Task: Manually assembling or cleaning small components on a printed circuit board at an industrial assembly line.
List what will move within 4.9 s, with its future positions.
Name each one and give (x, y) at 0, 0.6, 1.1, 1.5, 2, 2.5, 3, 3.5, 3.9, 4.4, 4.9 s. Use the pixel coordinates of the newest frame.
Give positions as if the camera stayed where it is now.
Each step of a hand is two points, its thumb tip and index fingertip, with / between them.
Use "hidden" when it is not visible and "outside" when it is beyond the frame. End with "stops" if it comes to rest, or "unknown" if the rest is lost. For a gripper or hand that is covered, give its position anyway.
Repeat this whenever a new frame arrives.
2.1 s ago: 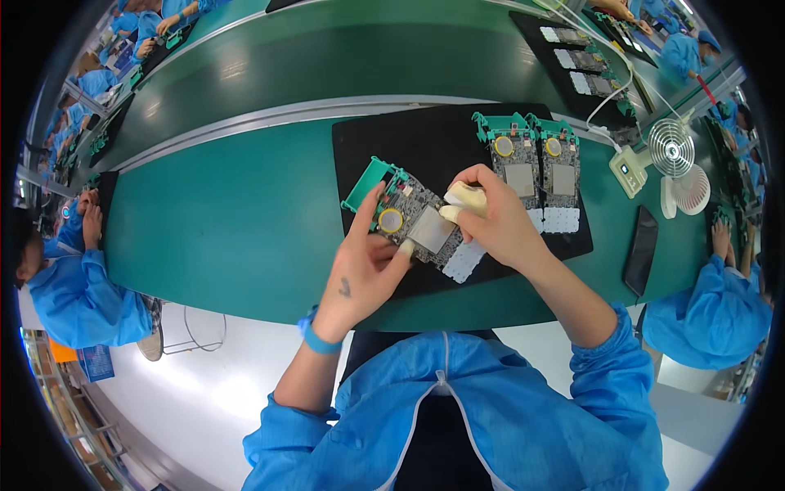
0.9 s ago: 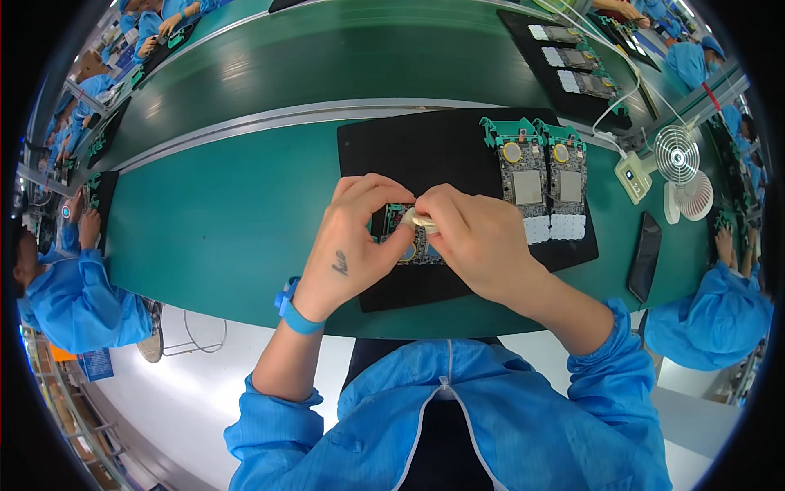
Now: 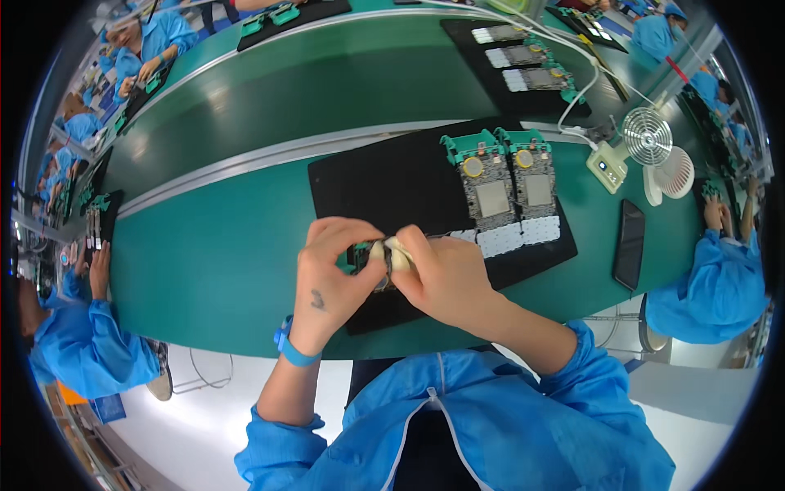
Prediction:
small white plastic pry tool: (397, 250) (558, 182) (566, 181) (448, 212) (454, 260) (443, 258) (462, 226) (413, 212) (421, 220) (428, 218) (427, 213)
circuit board with green bracket: (399, 260) (399, 243) (477, 192) (490, 187) stops
circuit board with green bracket: (488, 193) (488, 193) (524, 189) (534, 186) stops
circuit board with green bracket: (535, 185) (534, 187) (549, 172) (429, 219) (417, 231) (414, 229) (422, 238) (416, 228) (422, 251) (431, 252) (432, 252)
left hand: (375, 259)/(376, 241) (372, 248)/(327, 206) (456, 189)/(430, 149) (405, 239)/(382, 207) (425, 264)/(414, 264) (422, 263)/(412, 261) (383, 233)/(385, 195) (401, 242)/(390, 195) (394, 252)/(384, 212) (402, 246)/(396, 212) (399, 241)/(397, 208)
right hand: (399, 267)/(405, 246) (555, 186)/(560, 172) (566, 178)/(559, 168) (451, 223)/(446, 211) (447, 272)/(453, 250) (442, 269)/(446, 251) (453, 240)/(456, 226) (416, 230)/(413, 208) (416, 237)/(406, 224) (425, 224)/(414, 215) (418, 225)/(412, 214)

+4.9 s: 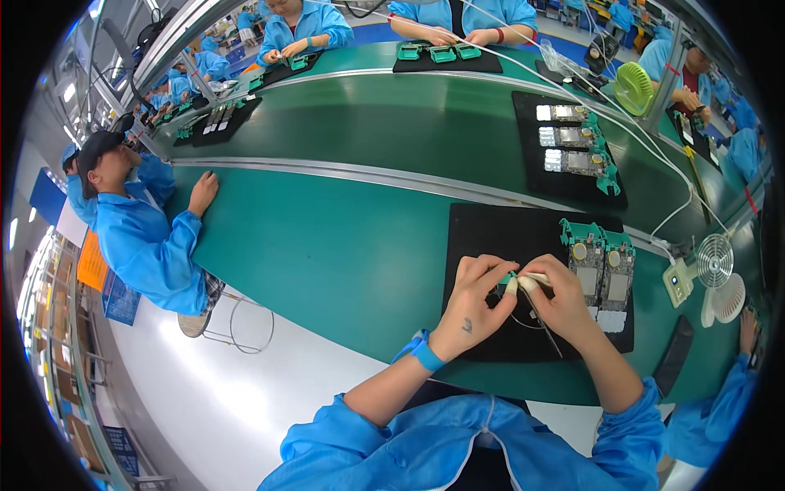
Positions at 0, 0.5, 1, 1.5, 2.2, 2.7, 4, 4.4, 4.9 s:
small white plastic pry tool: (536, 277) (545, 296) (540, 300) (521, 312) (525, 309) (505, 347) (500, 348) (497, 345) (518, 336)
circuit board with green bracket: (534, 308) (536, 303) (535, 309) (523, 290) (513, 310) (505, 321) stops
left hand: (507, 293)/(516, 266) (511, 288)/(517, 263) (512, 292)/(518, 265) (495, 285)/(513, 258) (480, 326)/(489, 289) (479, 338)/(473, 304) (480, 347)/(472, 304) stops
right hand: (526, 284)/(525, 275) (529, 305)/(527, 285) (528, 307)/(528, 289) (522, 322)/(521, 309) (510, 321)/(510, 305) (502, 353)/(504, 338) (487, 357)/(500, 341) (484, 356)/(497, 343) (504, 352)/(509, 331)

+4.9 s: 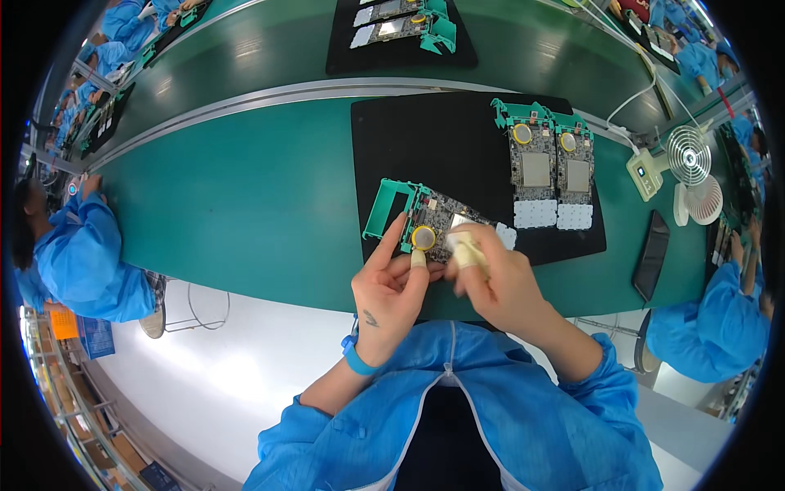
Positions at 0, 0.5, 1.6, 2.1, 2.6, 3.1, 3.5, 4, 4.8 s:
small white plastic pry tool: (464, 247) (470, 271) (462, 263) (464, 268) (462, 271) (475, 258) (451, 262) (462, 258) (467, 248)
circuit board with green bracket: (450, 226) (450, 228) (451, 228) (451, 229) (452, 227) (453, 229) (454, 230) (452, 228) (436, 211)
left hand: (422, 262)/(399, 214) (431, 257)/(402, 204) (429, 256)/(401, 199) (428, 258)/(401, 199) (433, 261)/(402, 198) (435, 260)/(403, 199) (433, 261)/(404, 200) (435, 258)/(401, 197) (424, 235)/(400, 173)
right hand: (451, 269)/(451, 242) (468, 276)/(466, 257) (464, 272)/(460, 249) (463, 276)/(459, 256) (463, 279)/(461, 256) (461, 272)/(468, 242) (439, 278)/(454, 255) (453, 275)/(458, 256) (476, 256)/(460, 240)

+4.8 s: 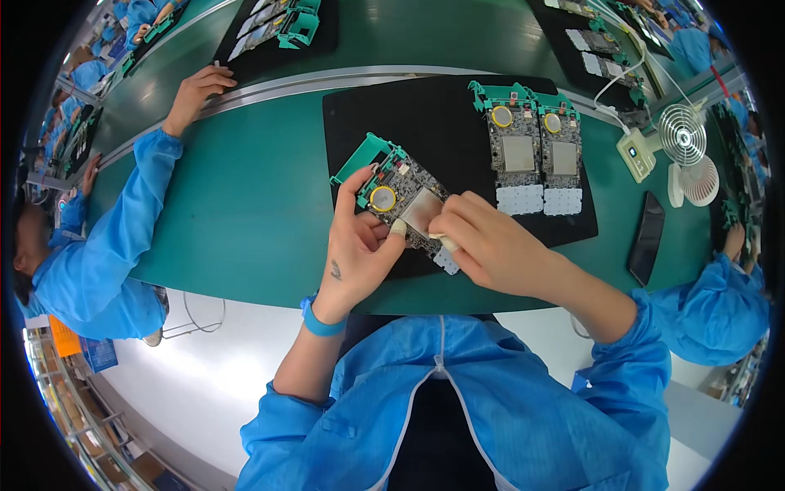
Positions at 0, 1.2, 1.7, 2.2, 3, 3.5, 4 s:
small white plastic pry tool: (446, 242) (432, 180) (417, 186) (409, 192) (433, 188) (412, 197) (502, 161)
circuit board with green bracket: (411, 205) (417, 208) (415, 212) (412, 216) (412, 213) (419, 210) (429, 168)
black foam mat: (456, 168) (456, 168) (456, 168) (456, 168) (456, 168) (456, 168) (473, 168)
left hand: (401, 230)/(372, 168) (388, 203)/(392, 162) (390, 206)/(396, 171) (390, 200)/(393, 177) (389, 198)/(391, 181) (389, 199)/(393, 184) (404, 196)/(376, 145)
right hand: (456, 249)/(438, 234) (433, 202)/(432, 177) (422, 202)/(421, 177) (420, 209)/(417, 187) (421, 212)/(430, 186) (401, 215)/(419, 195) (506, 173)/(506, 150)

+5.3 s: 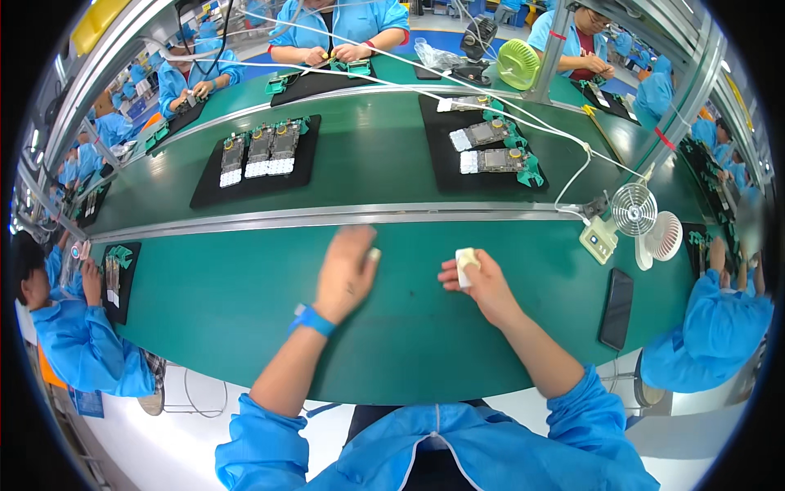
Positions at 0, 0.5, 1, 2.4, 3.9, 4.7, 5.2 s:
small white plastic pry tool: (465, 266) (476, 187) (474, 267) (515, 305) (481, 285) (481, 273) (493, 276)
black foam mat: (481, 145) (471, 145) (454, 199) (497, 278) stops
circuit board with green bracket: (466, 104) (466, 104) (466, 104) (465, 301) (478, 297) (485, 304) (491, 305)
left hand: (374, 256)/(372, 231) (405, 268)/(400, 245) (358, 231)/(352, 216) (468, 334)/(464, 323) (460, 300)/(456, 266) (460, 300)/(458, 271) (466, 290)/(463, 271)
right hand: (464, 263)/(456, 258) (476, 173)/(475, 174) (468, 249)/(462, 266) (504, 312)/(507, 298) (477, 297)/(477, 284) (475, 283)/(469, 276) (480, 285)/(477, 277)

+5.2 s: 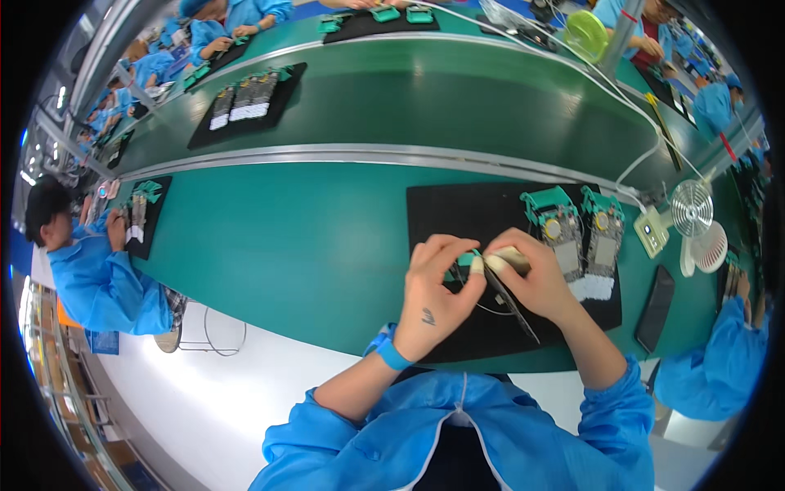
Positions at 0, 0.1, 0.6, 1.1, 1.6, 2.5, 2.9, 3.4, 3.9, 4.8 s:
small white plastic pry tool: (513, 259) (518, 271) (512, 282) (501, 298) (485, 317) (469, 334) (477, 323) (466, 321) (468, 321) (486, 330)
circuit board with green bracket: (504, 295) (505, 295) (507, 293) (496, 280) (479, 304) (469, 308) (483, 292) stops
left hand: (475, 271)/(474, 246) (476, 270)/(478, 247) (477, 270)/(480, 246) (460, 284)/(477, 253) (434, 329)/(436, 291) (442, 338)/(436, 295) (452, 321)/(438, 278) (450, 323)/(438, 280) (449, 324)/(437, 280) (460, 319)/(437, 270)
right hand: (495, 268)/(492, 256) (500, 280)/(494, 262) (500, 292)/(496, 269) (501, 305)/(498, 290) (476, 326)/(472, 310) (463, 345)/(465, 327) (465, 337)/(474, 316) (455, 334)/(469, 318) (458, 333)/(467, 317) (486, 337)/(486, 319)

